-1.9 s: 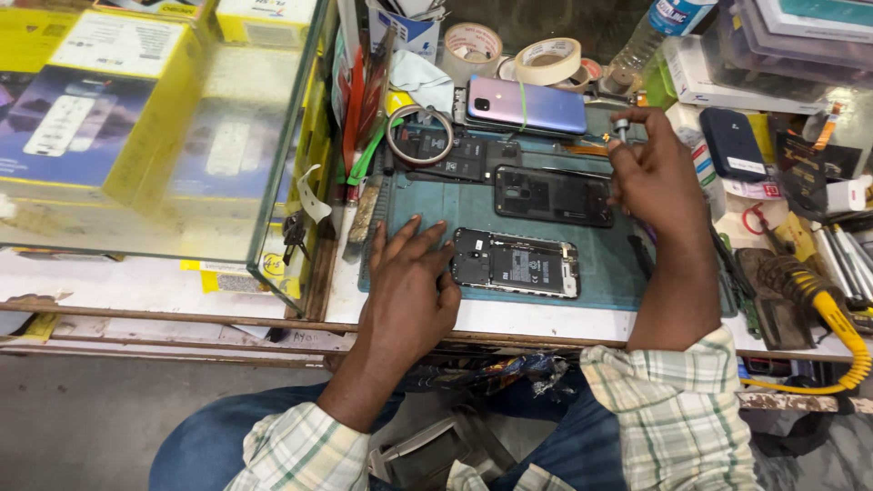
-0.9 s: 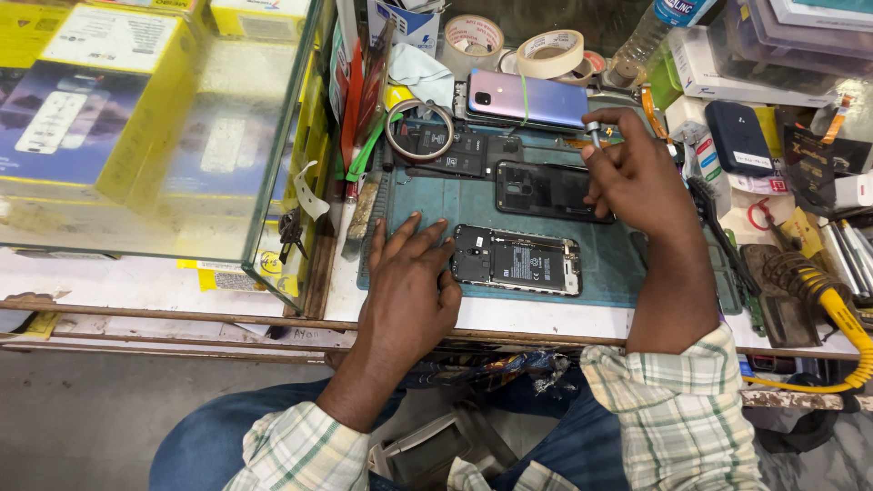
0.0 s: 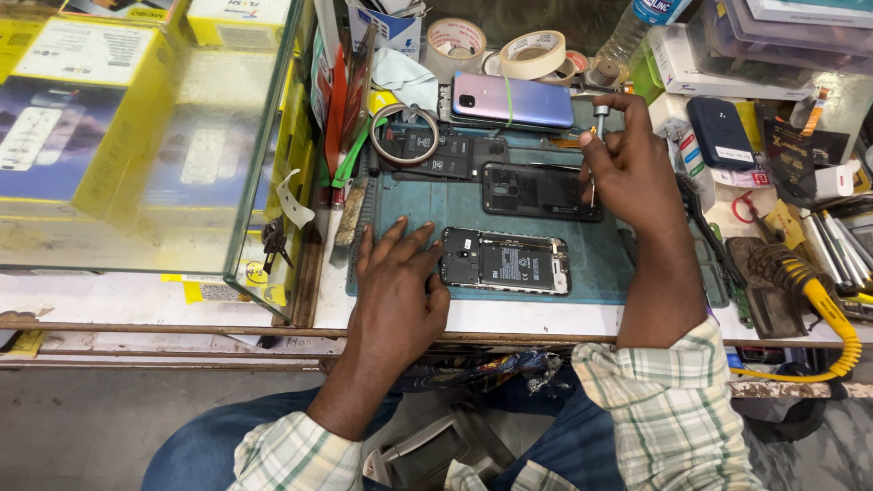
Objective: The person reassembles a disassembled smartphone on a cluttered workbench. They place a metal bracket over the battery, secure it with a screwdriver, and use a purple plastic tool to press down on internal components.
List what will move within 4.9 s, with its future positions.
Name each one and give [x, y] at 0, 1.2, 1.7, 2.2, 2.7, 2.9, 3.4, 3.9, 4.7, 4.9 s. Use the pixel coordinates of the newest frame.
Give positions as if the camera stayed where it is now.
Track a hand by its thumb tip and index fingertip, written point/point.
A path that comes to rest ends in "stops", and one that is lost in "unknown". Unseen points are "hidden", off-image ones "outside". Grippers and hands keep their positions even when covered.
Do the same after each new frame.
silver precision screwdriver: [599, 139] [604, 160] [543, 162] [480, 191] [478, 206] [477, 202] [489, 184] [483, 192] stops
left hand: [431, 282]/[438, 246] [431, 282]/[438, 247] [427, 282]/[432, 242] [426, 280]/[431, 245] [426, 279]/[431, 244] [426, 279]/[431, 243] [426, 278]/[430, 245] [423, 273]/[420, 233] [425, 279]/[421, 225] [424, 281]/[425, 233]
right hand: [585, 137]/[601, 105] [578, 170]/[617, 120] [524, 159]/[539, 110] [470, 204]/[476, 142] [466, 222]/[459, 161] [466, 214]/[464, 155] [475, 193]/[484, 137] [471, 204]/[475, 149] [466, 205]/[470, 153] [464, 206]/[469, 154]

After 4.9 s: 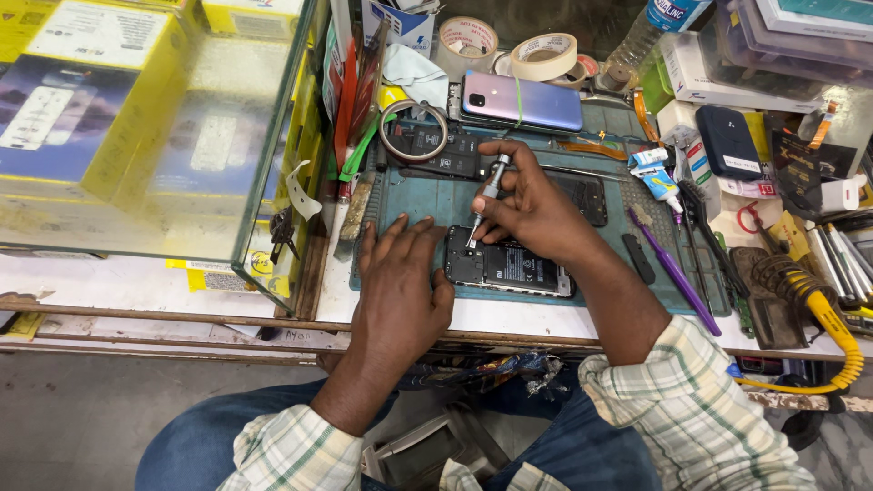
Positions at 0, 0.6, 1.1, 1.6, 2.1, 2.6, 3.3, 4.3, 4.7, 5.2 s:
silver precision screwdriver: [490, 192] [480, 198] [486, 210] [483, 213] [490, 204] [474, 216] [480, 210] [477, 211] [486, 205] [491, 198]
right hand: [476, 204]/[483, 152] [462, 220]/[473, 147] [479, 229]/[474, 186] [469, 236]/[459, 187] [485, 223]/[474, 167] [456, 241]/[447, 185] [462, 232]/[457, 173] [467, 238]/[452, 172] [480, 232]/[461, 153] [475, 227]/[464, 151]

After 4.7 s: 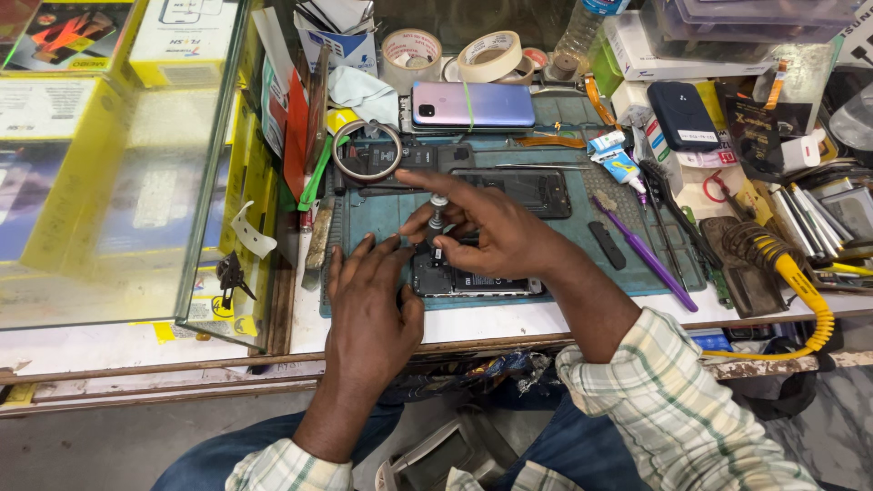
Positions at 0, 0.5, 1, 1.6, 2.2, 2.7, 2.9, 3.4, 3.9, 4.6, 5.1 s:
silver precision screwdriver: [436, 221] [441, 213] [442, 213] [468, 184] [542, 131] [548, 135] [551, 133] [555, 131] [556, 129] [554, 127] [638, 132]
left hand: [404, 293]/[404, 247] [401, 292]/[400, 243] [401, 294]/[401, 245] [402, 292]/[400, 245] [428, 296]/[397, 223] [431, 298]/[405, 229] [431, 298]/[405, 231] [431, 296]/[404, 231] [429, 298]/[401, 231] [429, 297]/[403, 232] [448, 291]/[425, 222]
right hand: [437, 247]/[403, 175] [432, 243]/[406, 171] [441, 241]/[413, 158] [460, 209]/[464, 108] [527, 137]/[536, 118] [531, 139]/[548, 126] [531, 138]/[550, 126] [534, 134]/[555, 128] [536, 132]/[561, 127] [532, 132]/[555, 125] [644, 114]/[635, 107]

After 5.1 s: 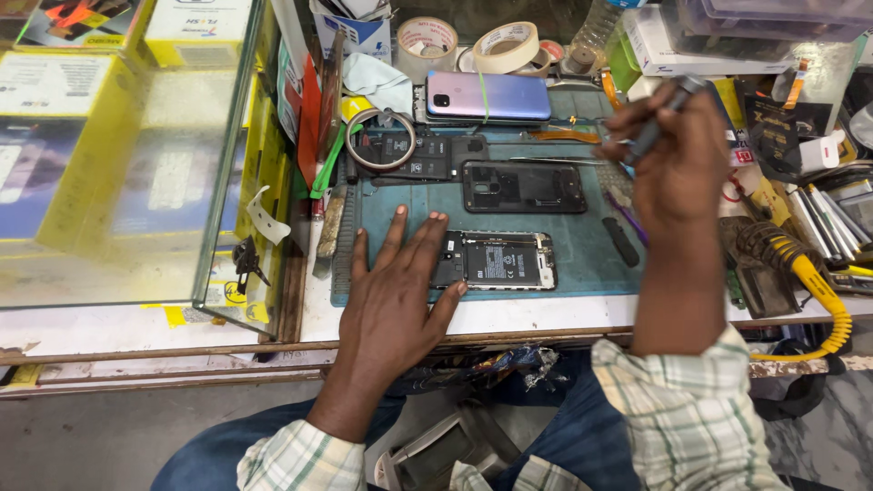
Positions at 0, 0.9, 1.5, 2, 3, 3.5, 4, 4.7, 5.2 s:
opened smartphone with exposed battery: [491, 261] [492, 263] [490, 252] [499, 256] [492, 381] [501, 383] [500, 384] [483, 382] [481, 391]
silver precision screwdriver: [655, 125] [587, 271] [592, 272] [619, 286] [544, 353] [542, 361] [551, 362] [585, 289] [554, 271]
left hand: [457, 283]/[436, 213] [463, 304]/[446, 227] [462, 309]/[435, 222] [469, 308]/[444, 227] [492, 349]/[495, 326] [500, 363]/[491, 349] [497, 355]/[503, 348] [473, 334]/[489, 332] [486, 345]/[501, 342]
right hand: [662, 107]/[652, 99] [544, 288]/[557, 243] [546, 261]/[557, 221] [565, 268]/[572, 230] [505, 342]/[515, 329] [503, 347]/[511, 335] [505, 346]/[519, 335] [574, 284]/[565, 253] [604, 262]/[612, 247]

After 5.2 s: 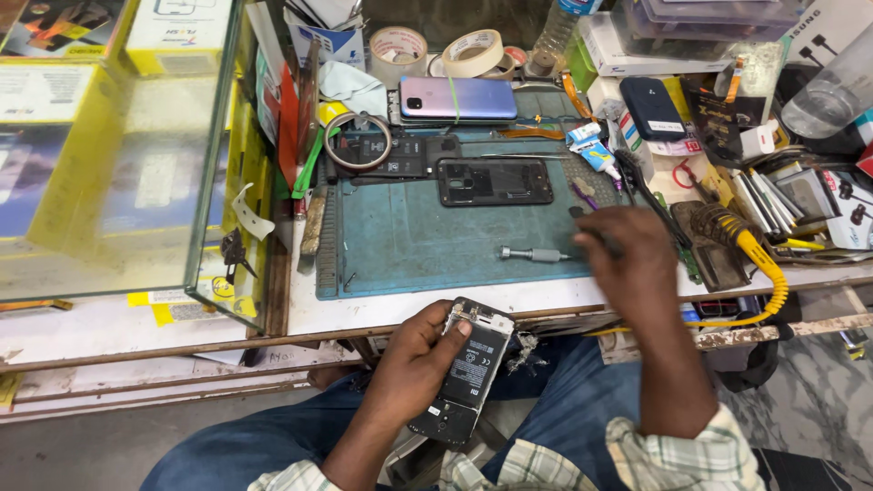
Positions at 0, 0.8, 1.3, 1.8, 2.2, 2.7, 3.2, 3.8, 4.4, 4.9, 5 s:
opened smartphone with exposed battery: [465, 371] [455, 386] stops
purple toothbrush: [589, 199] [504, 318] [495, 329] [522, 308] [505, 329] [510, 318] [522, 309] [506, 309] [509, 313] [523, 307] [523, 314]
left hand: [467, 325]/[481, 322] [471, 341]/[477, 331] [470, 346]/[474, 328] [468, 347]/[473, 334] [464, 350]/[467, 331] [465, 344]/[470, 332] stops
right hand: [572, 241]/[578, 226] [535, 324]/[530, 304] [530, 330]/[532, 313] [538, 315]/[545, 301] [532, 333]/[539, 314] [533, 320]/[536, 301] [537, 315]/[542, 297] [524, 312]/[535, 296] [532, 313]/[541, 298] [540, 315]/[547, 298] [544, 317]/[551, 299]

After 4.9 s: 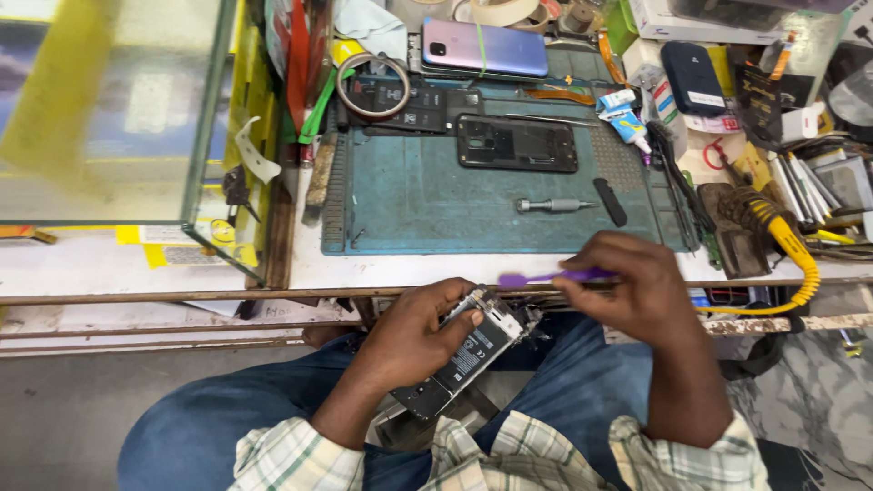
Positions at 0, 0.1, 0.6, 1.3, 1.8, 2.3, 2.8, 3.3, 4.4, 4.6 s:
opened smartphone with exposed battery: [461, 356] [460, 357] [460, 356] [460, 359] [462, 358] [461, 363] [468, 364] [461, 381] stops
purple toothbrush: [570, 277] [572, 285] [564, 283] [563, 298] [567, 275] [570, 272] [586, 300] [551, 311] [572, 319] [581, 286]
left hand: [481, 313]/[485, 306] [482, 314]/[483, 302] [485, 311]/[488, 298] [478, 315]/[483, 305] [483, 312]/[489, 311] [483, 310]/[483, 316] [477, 331]/[472, 330] [476, 359]/[466, 358] [475, 349]/[472, 343] [478, 351]/[476, 349]
right hand: [558, 290]/[567, 273] [562, 292]/[571, 274] [547, 296]/[557, 276] [556, 303]/[569, 284] [552, 279]/[559, 270] [554, 276]/[560, 267] [572, 313]/[570, 289] [541, 331]/[545, 302] [559, 334]/[560, 308] [568, 296]/[572, 278]

